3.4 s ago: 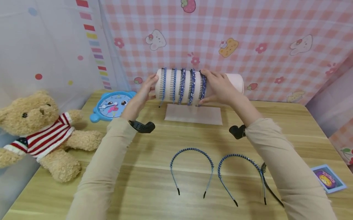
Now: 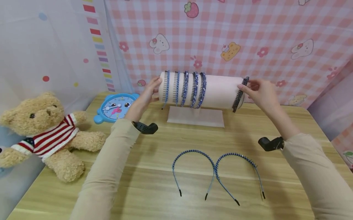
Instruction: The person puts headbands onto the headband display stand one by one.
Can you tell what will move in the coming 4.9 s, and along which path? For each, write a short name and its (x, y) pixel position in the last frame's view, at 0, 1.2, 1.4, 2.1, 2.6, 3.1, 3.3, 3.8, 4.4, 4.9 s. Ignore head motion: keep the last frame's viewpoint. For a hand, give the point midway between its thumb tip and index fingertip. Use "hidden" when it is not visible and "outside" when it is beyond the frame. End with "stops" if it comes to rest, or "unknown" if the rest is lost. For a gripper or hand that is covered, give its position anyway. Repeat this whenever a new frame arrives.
black toothed headband: (240, 94) (233, 91) (230, 91) (213, 89) stops
blue beaded headband: (236, 155) (236, 155) (236, 155) (236, 155) (236, 155) (236, 155) (236, 155) (236, 148) (254, 111) (253, 79)
right hand: (239, 85) (227, 90) (223, 90) (209, 88) (208, 87) (239, 110) (235, 140) (236, 146) (253, 110) (249, 81)

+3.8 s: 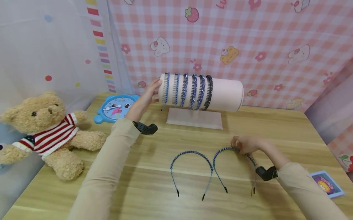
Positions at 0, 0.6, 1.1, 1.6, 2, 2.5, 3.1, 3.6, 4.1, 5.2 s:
blue beaded headband: (234, 149) (252, 113) (251, 82) (233, 94) (233, 93) (227, 94) (219, 92) stops
blue beaded headband: (191, 152) (191, 152) (191, 152) (191, 152) (191, 152) (191, 152) (191, 152) (191, 152) (191, 152) (249, 124)
right hand: (234, 148) (251, 112) (246, 84) (238, 86) (235, 86) (224, 88) (217, 87) (236, 103) (204, 145) (246, 128)

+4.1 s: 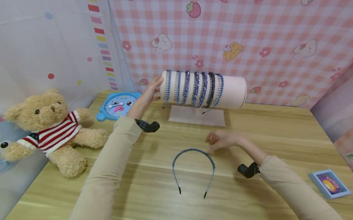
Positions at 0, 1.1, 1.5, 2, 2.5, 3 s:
blue beaded headband: (194, 150) (252, 122) (259, 114) (253, 95) (244, 90) hidden
right hand: (206, 143) (249, 126) (252, 113) (246, 95) (239, 92) unknown

